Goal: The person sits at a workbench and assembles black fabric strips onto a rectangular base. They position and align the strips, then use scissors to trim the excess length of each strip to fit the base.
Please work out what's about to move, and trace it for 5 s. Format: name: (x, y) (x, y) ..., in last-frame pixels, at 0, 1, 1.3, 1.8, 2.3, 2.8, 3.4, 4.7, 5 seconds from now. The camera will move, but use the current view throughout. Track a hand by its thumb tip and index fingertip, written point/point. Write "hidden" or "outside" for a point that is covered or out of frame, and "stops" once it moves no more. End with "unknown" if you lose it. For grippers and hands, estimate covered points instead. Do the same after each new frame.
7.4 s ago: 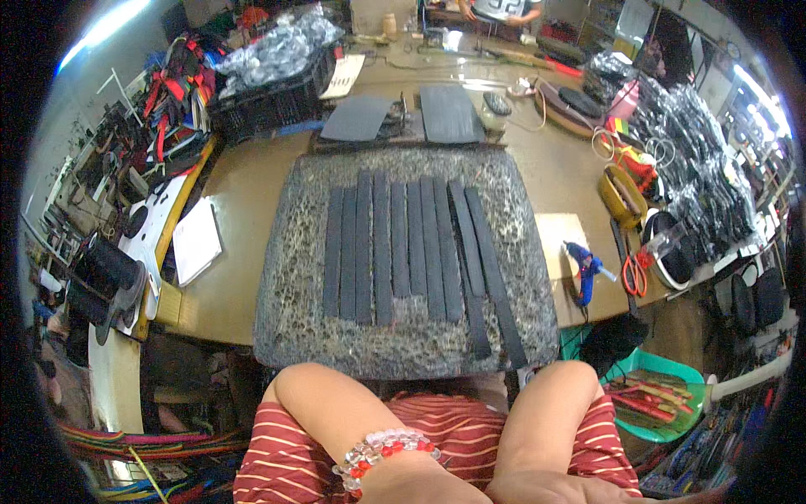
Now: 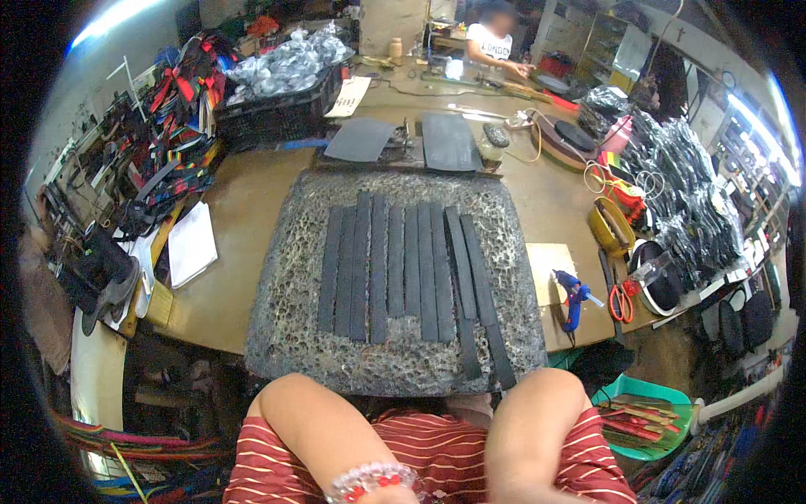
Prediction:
large mottled gray board: (399, 281) (399, 281) (399, 281) (399, 281) (394, 329) (444, 125) (442, 146) stops
dark gray rectangular base sheet: (450, 141) (450, 141) (450, 141) (450, 141) (450, 141) hidden hidden (480, 250) (436, 291)
long black fabric strip: (485, 296) (485, 296) (485, 296) (485, 296) (530, 364) (533, 125) (515, 147) stops
black fabric strip: (378, 268) (378, 268) (378, 268) (378, 268) (368, 313) (430, 104) (429, 128) stops
left hand: outside (389, 319)/(397, 309) (338, 286)/(336, 269) (236, 345)/(234, 342) (185, 363)/(203, 358) (282, 154)/(299, 164) (291, 177)/(309, 183) (320, 265)/(322, 266) (462, 479)/(551, 451)

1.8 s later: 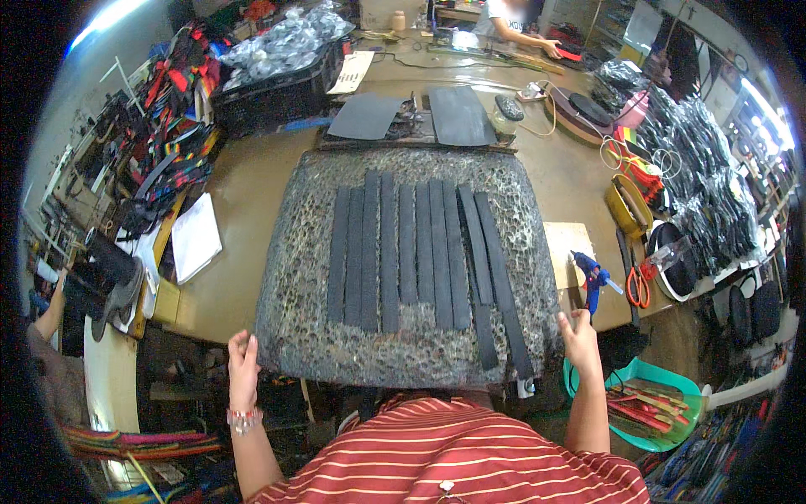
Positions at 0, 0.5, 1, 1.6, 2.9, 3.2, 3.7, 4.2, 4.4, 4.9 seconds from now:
large mottled gray board: (409, 265) (407, 319) (454, 98) (452, 120) stops
dark gray rectangular base sheet: (460, 116) (460, 116) hidden hidden (494, 228) (450, 273) (439, 271) stops
long black fabric strip: (501, 280) (551, 338) (548, 98) (531, 122) stops
black fabric strip: (389, 252) (378, 308) (438, 77) (438, 102) stops
left hand: (246, 337)/(245, 333) (195, 362)/(213, 355) (282, 136)/(301, 146) (294, 160)/(313, 164) (327, 252)/(329, 252) outside/(567, 467) (650, 484)/(701, 456) outside/(547, 497) outside/(460, 489) (408, 473)/(640, 458)
right hand: (561, 312)/(573, 315) (622, 337)/(610, 341) (607, 134)/(609, 157) (519, 168)/(509, 162) (521, 253)/(536, 241) (516, 290)/(532, 277) (510, 287)/(532, 266) (460, 259)/(454, 249) (466, 268)/(459, 258) (523, 276)/(518, 270)

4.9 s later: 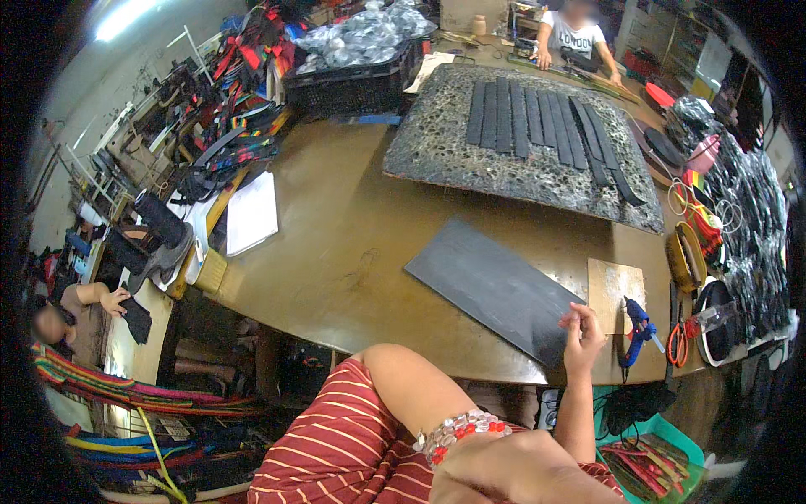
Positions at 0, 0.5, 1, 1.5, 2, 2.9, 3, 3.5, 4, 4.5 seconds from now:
dark gray rectangular base sheet: (496, 290) (496, 290) (496, 290) (496, 290) (486, 295) (480, 299) (480, 299) (494, 315) (488, 318) (488, 318)
long black fabric strip: (608, 152) (608, 152) (608, 152) (608, 152) (608, 152) (660, 180) (665, 214) (597, 296) (505, 298) (492, 296)
right hand: (574, 313)/(570, 306) (560, 316)/(556, 310) (546, 320)/(546, 311) (542, 322)/(542, 312) (522, 327)/(528, 301) (651, 152)/(643, 144) (660, 195)/(653, 166) (551, 332)/(582, 284) (522, 351)/(539, 316) (512, 340)/(522, 321)

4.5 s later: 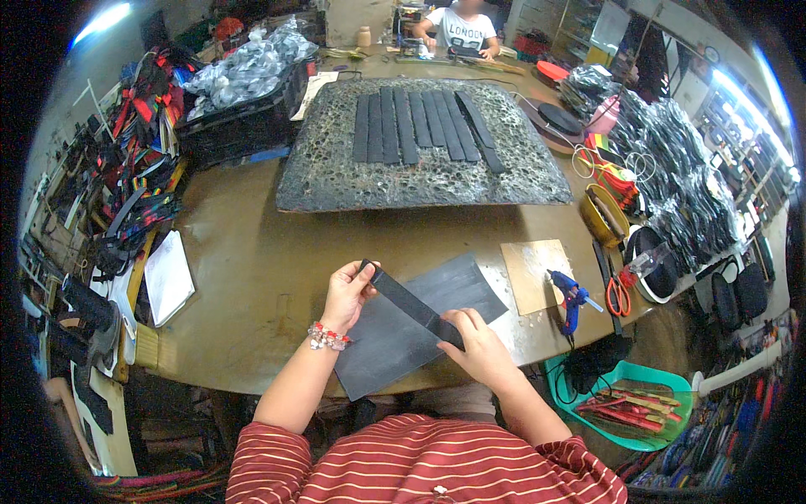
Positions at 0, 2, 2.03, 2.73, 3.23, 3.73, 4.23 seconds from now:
long black fabric strip: (413, 306) (415, 324) (415, 324) (416, 326) (416, 326) (416, 326) (424, 336)
left hand: (367, 264)/(373, 264) (392, 279)/(384, 278) (392, 279)/(383, 278) (392, 279)/(383, 279) (393, 280)/(384, 278) (393, 279)/(385, 279) (420, 315)/(400, 283)
right hand: (445, 343)/(449, 322) (434, 370)/(445, 363) (434, 370)/(445, 363) (432, 370)/(446, 364) (433, 370)/(446, 363) (434, 370)/(446, 364) (445, 386)/(442, 359)

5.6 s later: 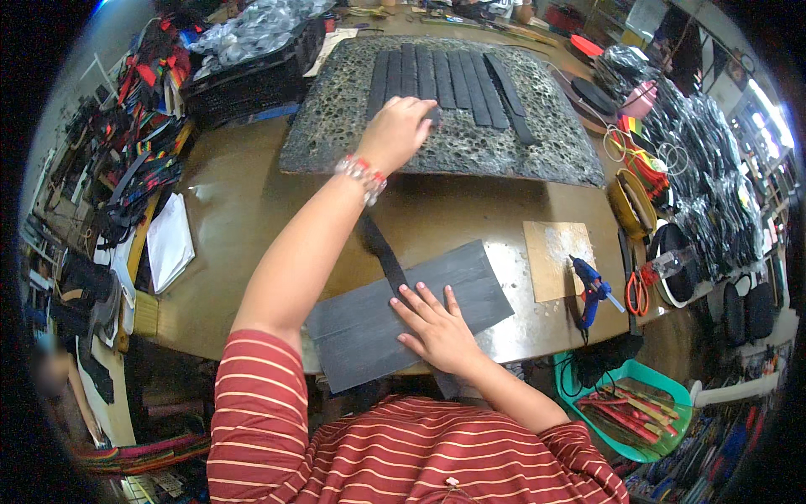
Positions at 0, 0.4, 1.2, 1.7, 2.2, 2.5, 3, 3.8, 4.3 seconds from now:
dark gray rectangular base sheet: (405, 316) (407, 314) (408, 315) (349, 332) (349, 332) (352, 327) (380, 341) (400, 339) (398, 336)
black fabric strip: (426, 77) (427, 73) (508, 228) (418, 334) (317, 368) (309, 315) (346, 333) (409, 306) (408, 306)
left hand: (431, 122)/(432, 107) (429, 122)/(438, 114) (421, 370)/(417, 319) (363, 354)/(391, 291) (395, 346)/(398, 322) (365, 302)/(374, 295) (389, 317)/(394, 310) (443, 313)/(431, 311) (445, 312)/(432, 313)
right hand: (401, 337)/(395, 300) (398, 337)/(396, 301) (594, 246)/(576, 223) (417, 330)/(406, 322) (410, 332)/(405, 317) (406, 352)/(408, 330) (467, 344)/(463, 327) (467, 343)/(478, 338) (468, 344)/(478, 339)

